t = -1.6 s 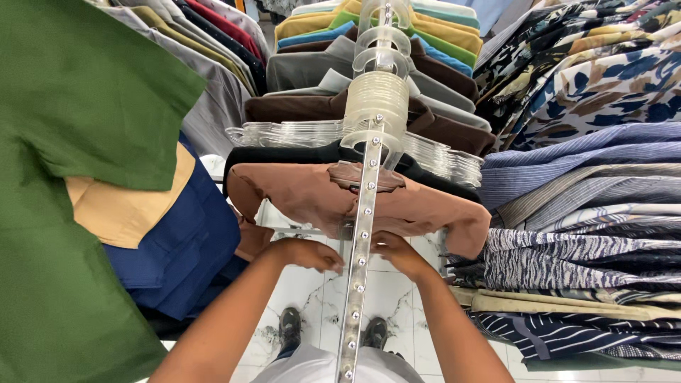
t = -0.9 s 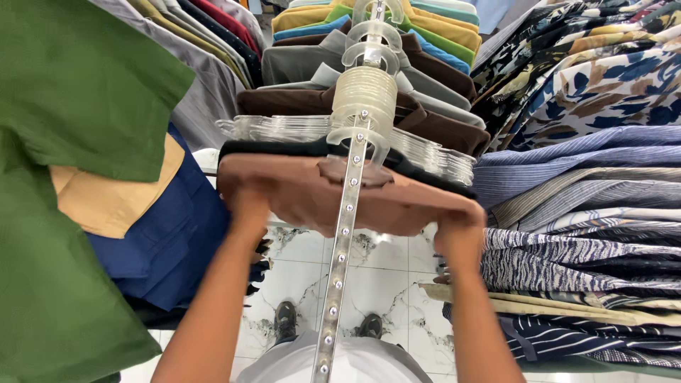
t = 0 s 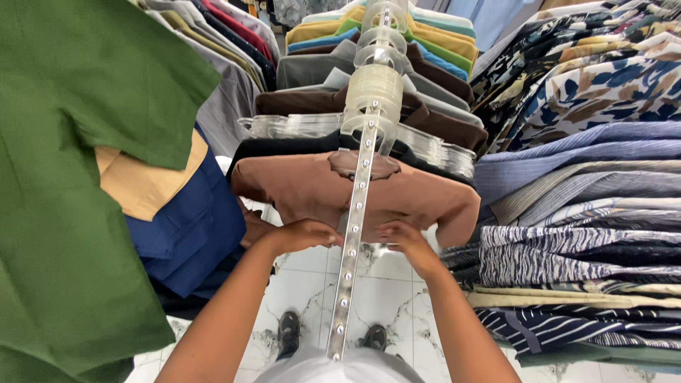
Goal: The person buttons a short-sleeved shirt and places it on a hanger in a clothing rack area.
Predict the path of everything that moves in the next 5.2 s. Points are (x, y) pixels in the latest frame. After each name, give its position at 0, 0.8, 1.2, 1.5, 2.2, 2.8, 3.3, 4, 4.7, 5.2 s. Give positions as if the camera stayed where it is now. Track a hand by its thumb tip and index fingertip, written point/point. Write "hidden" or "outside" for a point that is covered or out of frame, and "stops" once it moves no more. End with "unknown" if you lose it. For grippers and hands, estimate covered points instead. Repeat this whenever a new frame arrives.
salmon-pink short-sleeved shirt: (354, 202) (355, 200) (354, 206) (355, 205) (360, 207) (366, 207) (367, 215) (366, 209) (362, 210) (351, 207)
left hand: (336, 232)/(341, 233) (249, 177)/(245, 168) (287, 173)/(273, 145) (264, 180)/(249, 158) (265, 233)/(269, 237) (406, 138)/(378, 85) (374, 147)/(377, 79) (382, 163)/(374, 81) (292, 173)/(304, 188) (306, 201)/(300, 211)
right hand: (393, 226)/(395, 220) (453, 220)/(443, 211) (441, 201)/(460, 177) (445, 216)/(455, 210) (432, 291)/(426, 290) (433, 203)/(438, 198) (418, 249)/(423, 240) (435, 251)/(433, 250) (404, 255)/(395, 252) (452, 264)/(447, 261)

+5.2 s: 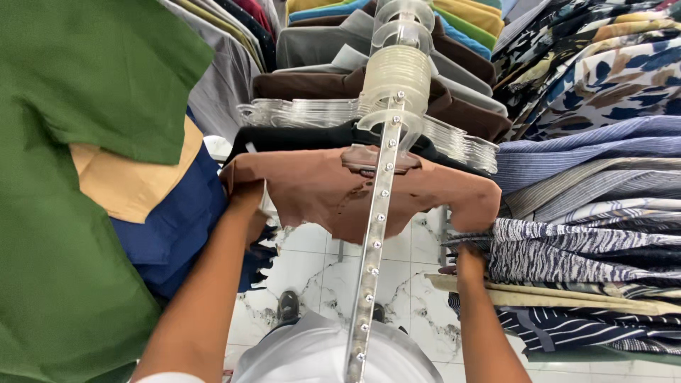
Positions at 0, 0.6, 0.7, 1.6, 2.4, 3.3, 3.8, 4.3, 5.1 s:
salmon-pink short-sleeved shirt: (360, 196) (357, 198) (359, 197) (378, 200) (372, 203) stops
clear plastic hanger: hidden hidden hidden hidden hidden hidden hidden (410, 130) (484, 139)
left hand: (311, 189)/(305, 199) (266, 165)/(224, 135) (258, 162)/(247, 146) (225, 148)/(220, 149) (280, 204)/(270, 207) (422, 148)/(375, 73) (404, 154)/(388, 72) (415, 149)/(362, 81) (417, 146)/(379, 70)
right hand: (459, 253)/(454, 249) (471, 196)/(484, 191) (479, 198)/(479, 200) (517, 208)/(514, 211) (454, 250)/(446, 252) (481, 162)/(474, 153) (448, 176)/(457, 169) (474, 163)/(475, 160) (618, 174)/(617, 168)

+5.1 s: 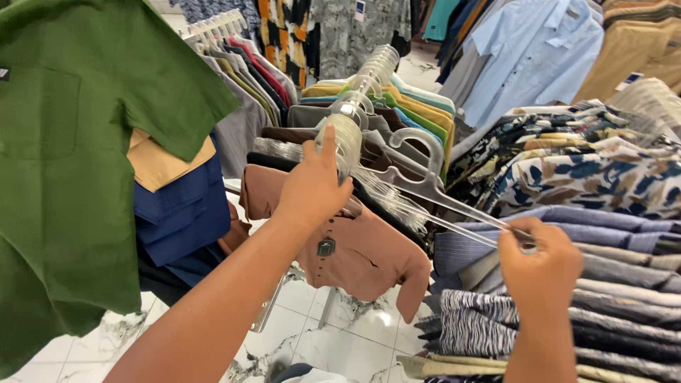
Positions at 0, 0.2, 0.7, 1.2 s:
clear plastic hanger: (413, 194) (469, 223) outside (261, 341)
left hand: (351, 181)/(331, 127) (353, 174)/(329, 123) (284, 360)/(304, 326) (165, 314)/(168, 301)
right hand: (510, 235)/(509, 230) (581, 287)/(580, 281) outside outside/(345, 382)

